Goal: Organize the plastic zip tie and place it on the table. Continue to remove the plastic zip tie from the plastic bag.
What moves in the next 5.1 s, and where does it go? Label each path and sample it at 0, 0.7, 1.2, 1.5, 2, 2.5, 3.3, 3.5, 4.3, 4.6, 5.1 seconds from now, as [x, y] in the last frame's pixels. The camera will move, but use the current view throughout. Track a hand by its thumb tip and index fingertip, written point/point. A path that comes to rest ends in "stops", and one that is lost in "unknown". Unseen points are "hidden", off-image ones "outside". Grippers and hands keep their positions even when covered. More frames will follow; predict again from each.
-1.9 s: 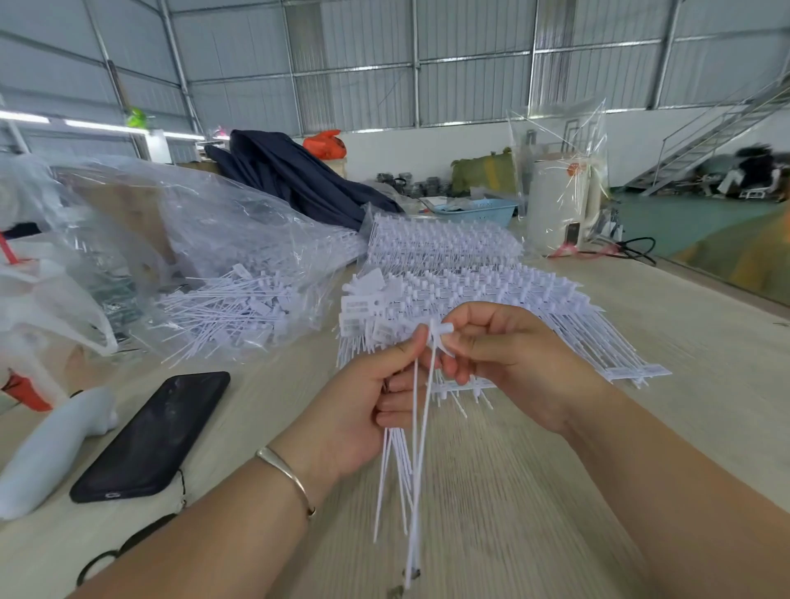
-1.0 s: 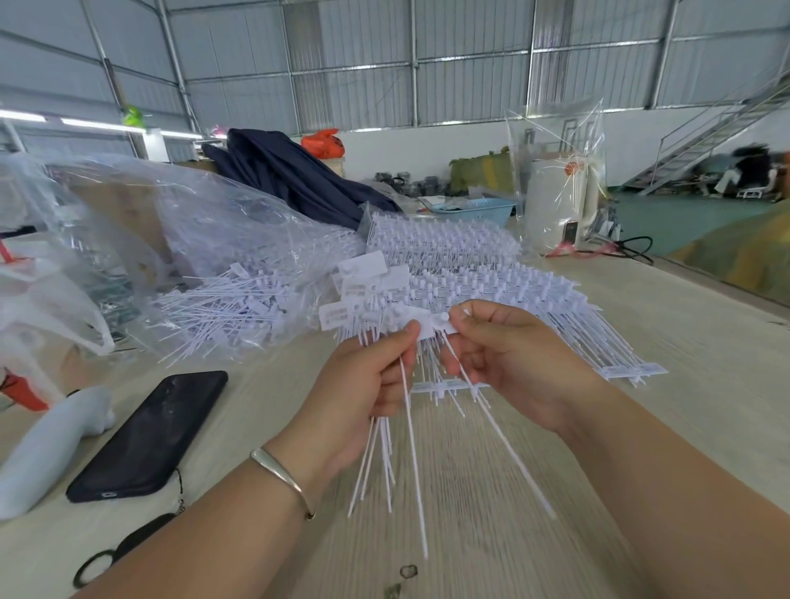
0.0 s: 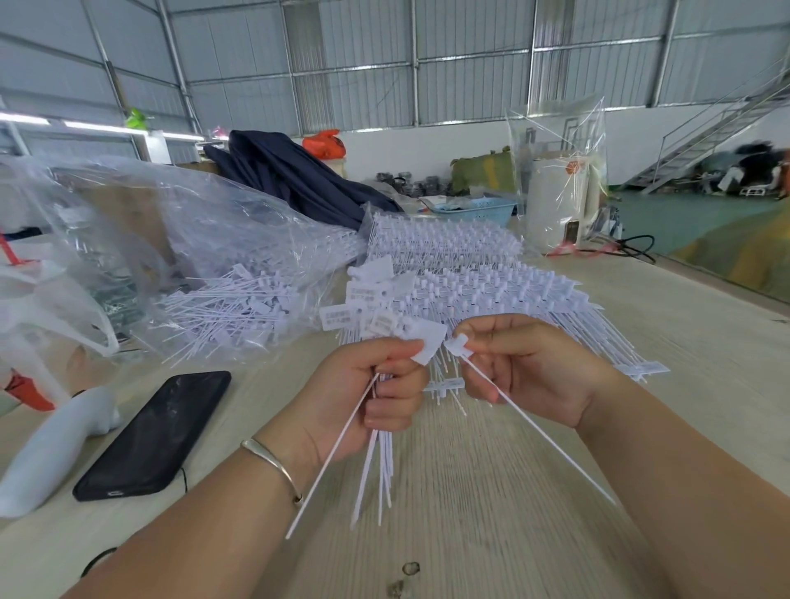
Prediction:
bunch of white zip ties: [385, 346] [391, 349] [342, 273] [248, 251] [250, 284] hidden hidden hidden hidden hidden hidden
strip of joined white zip ties: [632, 369] [632, 369] [632, 369] [632, 369] [632, 369] [494, 358] [443, 308] [450, 286] [442, 286] [436, 222] [437, 256]
left hand: [426, 348]/[385, 370] [415, 333]/[446, 361] [366, 274]/[365, 293] [249, 281]/[242, 270] [236, 278]/[233, 262] [288, 260]/[294, 250] [386, 328]/[397, 327] [371, 306]/[396, 311] [380, 277]/[415, 283] [302, 238]/[332, 249] [340, 306]/[363, 320]
right hand: [458, 343]/[461, 359] [436, 328]/[437, 328] [443, 314]/[437, 322] [417, 349]/[410, 336] [403, 378]/[388, 356] [406, 385]/[405, 372] [476, 311]/[453, 318] [479, 290]/[456, 276] [458, 313]/[438, 251] [471, 271]/[515, 205] [501, 303]/[504, 247]

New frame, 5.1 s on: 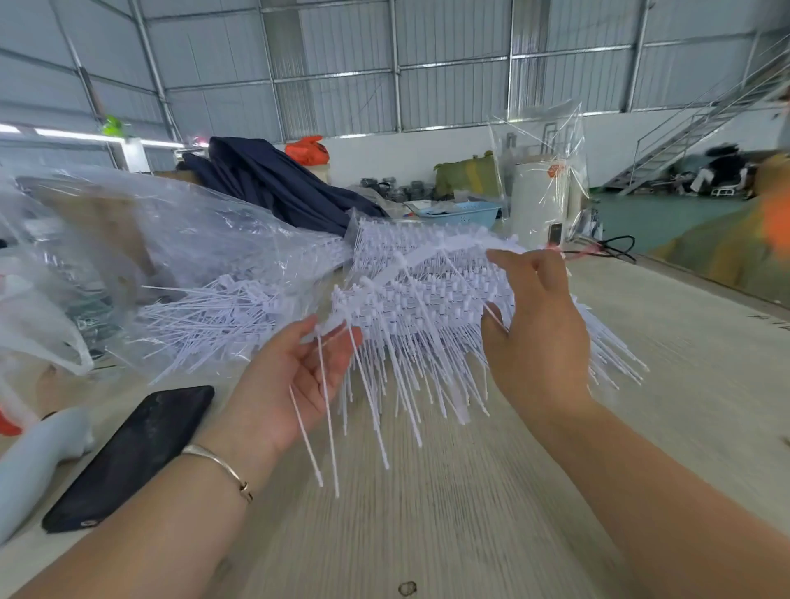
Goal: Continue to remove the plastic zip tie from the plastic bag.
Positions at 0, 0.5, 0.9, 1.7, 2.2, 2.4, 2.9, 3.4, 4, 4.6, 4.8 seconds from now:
strip of joined white zip ties: [426, 262] [427, 323] [417, 348] [429, 367] [420, 377] [428, 377] [436, 377] [449, 377] [460, 391] [436, 381] [438, 370]
left hand: [327, 315]/[351, 328] [306, 320]/[314, 325] [365, 342]/[368, 349] [398, 346]/[389, 347] [413, 346]/[413, 388] [394, 344]/[400, 357] [392, 345]/[383, 359] [390, 353]/[396, 365] [339, 371]/[332, 368] [410, 355]/[397, 376] [386, 351]/[392, 357]
right hand: [491, 308]/[492, 251] [472, 347]/[463, 292] [410, 341]/[400, 309] [416, 337]/[418, 352] [406, 348]/[397, 361] [407, 346]/[414, 361] [418, 334]/[427, 357] [425, 342]/[429, 361] [423, 355]/[428, 374] [405, 362]/[405, 350] [426, 338]/[428, 353]

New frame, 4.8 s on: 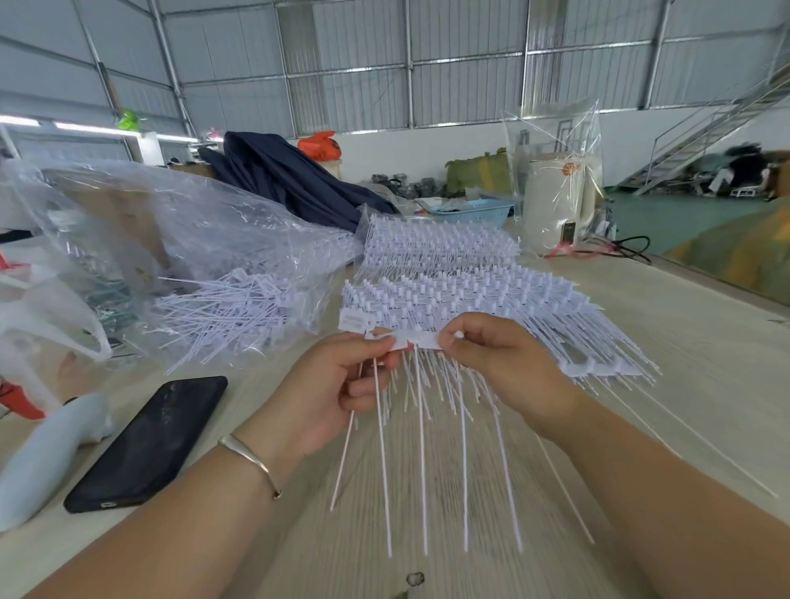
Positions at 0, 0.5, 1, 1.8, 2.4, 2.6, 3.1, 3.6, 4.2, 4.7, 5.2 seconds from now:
strip of joined white zip ties: [451, 364] [443, 369] [455, 354] [441, 361] [437, 363] [431, 368] [436, 360] [447, 359] [461, 394] [466, 388] [453, 361]
left hand: [397, 346]/[403, 352] [419, 351]/[413, 358] [371, 310]/[359, 336] [398, 336]/[384, 345] [407, 335]/[400, 350] [424, 352]/[416, 371] [400, 324]/[408, 347] [404, 344]/[407, 364] [414, 398]/[400, 408] [434, 389]/[420, 412] [426, 365]/[417, 351]
right hand: [437, 334]/[438, 349] [417, 338]/[411, 355] [439, 319]/[439, 334] [431, 333]/[431, 347] [425, 335]/[425, 353] [417, 346]/[411, 359] [427, 329]/[432, 349] [446, 343]/[446, 350] [454, 379]/[459, 388] [469, 375]/[485, 373] [436, 341]/[450, 356]

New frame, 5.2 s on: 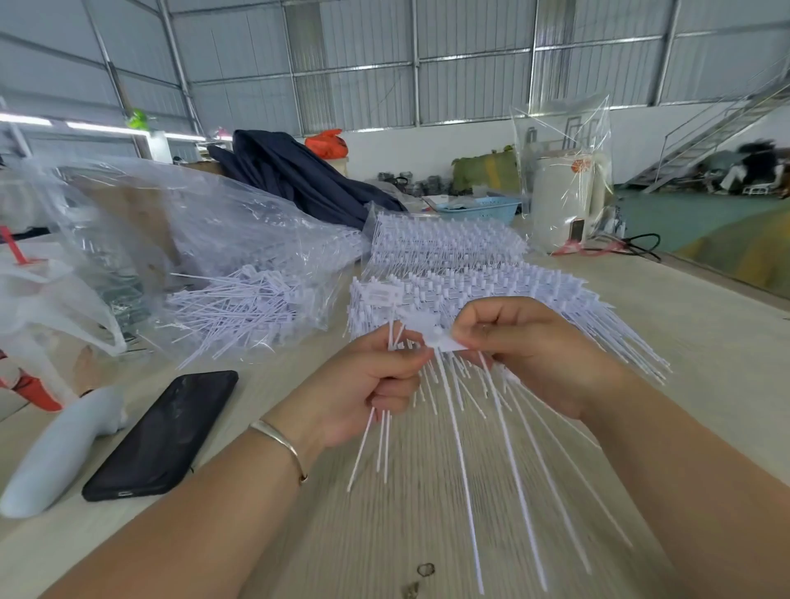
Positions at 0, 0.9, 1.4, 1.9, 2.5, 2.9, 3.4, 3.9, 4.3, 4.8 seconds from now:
strip of joined white zip ties: [463, 356] [454, 332] [447, 350] [447, 354] [453, 347] [452, 349] [450, 348] [448, 351] [457, 353] [489, 342]
left hand: [435, 360]/[427, 346] [407, 327]/[399, 328] [409, 337]/[403, 347] [436, 340]/[434, 362] [413, 325]/[425, 366] [430, 339]/[430, 343] [428, 327]/[429, 350] [432, 326]/[415, 359] [424, 337]/[428, 358] [432, 361]/[386, 354]
right hand: [446, 335]/[461, 351] [455, 315]/[464, 325] [442, 324]/[442, 339] [434, 329]/[432, 347] [466, 339]/[459, 327] [444, 338]/[444, 329] [446, 326]/[446, 339] [443, 326]/[448, 341] [458, 337]/[450, 338] [491, 325]/[477, 326]

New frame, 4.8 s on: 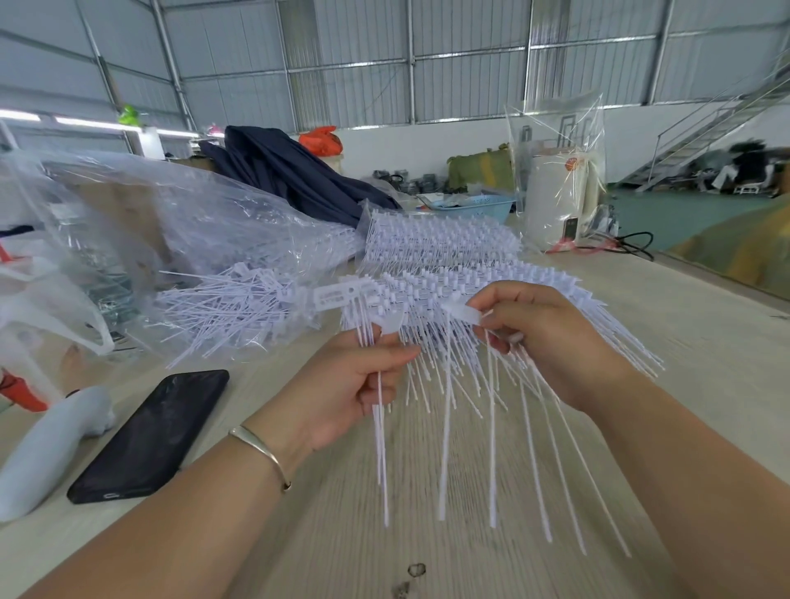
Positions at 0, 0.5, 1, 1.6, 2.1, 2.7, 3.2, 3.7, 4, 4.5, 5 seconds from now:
strip of joined white zip ties: [481, 340] [447, 344] [443, 340] [429, 348] [480, 368] [472, 358] [452, 351] [436, 344] [436, 340] [427, 337] [425, 343]
left hand: [424, 359]/[377, 352] [434, 339]/[431, 347] [419, 335]/[425, 341] [430, 340]/[428, 365] [429, 369]/[424, 381] [421, 331]/[376, 374] [429, 330]/[421, 355] [453, 343]/[445, 356] [420, 322]/[423, 353] [417, 314]/[413, 339] [420, 317]/[426, 343]
right hand: [483, 323]/[469, 324] [437, 335]/[424, 323] [448, 326]/[444, 330] [422, 336]/[413, 341] [467, 353]/[469, 352] [460, 340]/[465, 349] [444, 331]/[453, 343] [435, 333]/[426, 317] [454, 322]/[446, 327] [440, 321]/[437, 324] [431, 322]/[437, 333]

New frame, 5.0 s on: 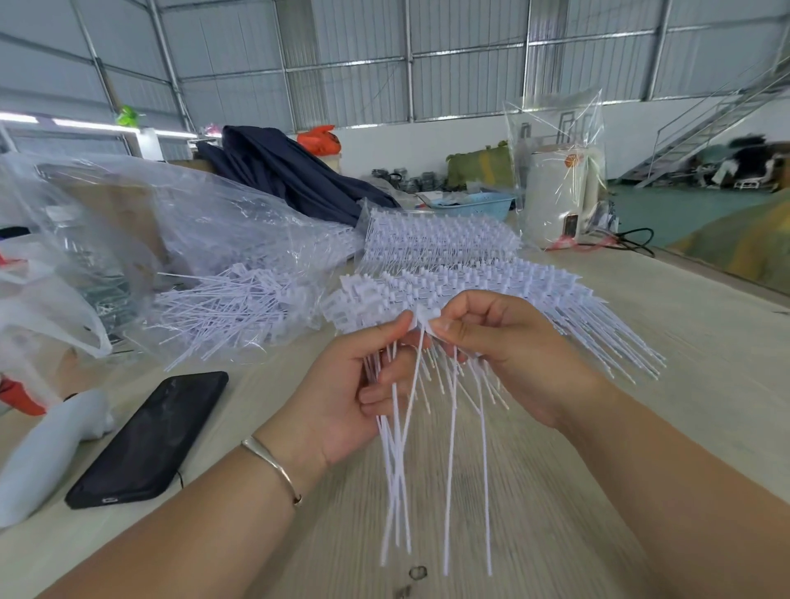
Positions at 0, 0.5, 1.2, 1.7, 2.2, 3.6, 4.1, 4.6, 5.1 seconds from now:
strip of joined white zip ties: [425, 343] [443, 354] [448, 343] [432, 348] [427, 347] [412, 345] [407, 338] stops
left hand: [419, 318]/[426, 343] [424, 338]/[407, 381] [400, 305]/[399, 360] [427, 344]/[405, 351] [449, 345]/[439, 366] [439, 338]/[435, 361] [426, 335]/[436, 346] [418, 322]/[381, 346] [428, 333]/[421, 365]
right hand: [430, 323]/[437, 333] [452, 343]/[453, 351] [465, 347]/[441, 340] [451, 340]/[444, 334] [447, 343]/[436, 328] [435, 345]/[445, 317] [443, 314]/[435, 328] [443, 317]/[443, 323] [435, 340]/[430, 344]

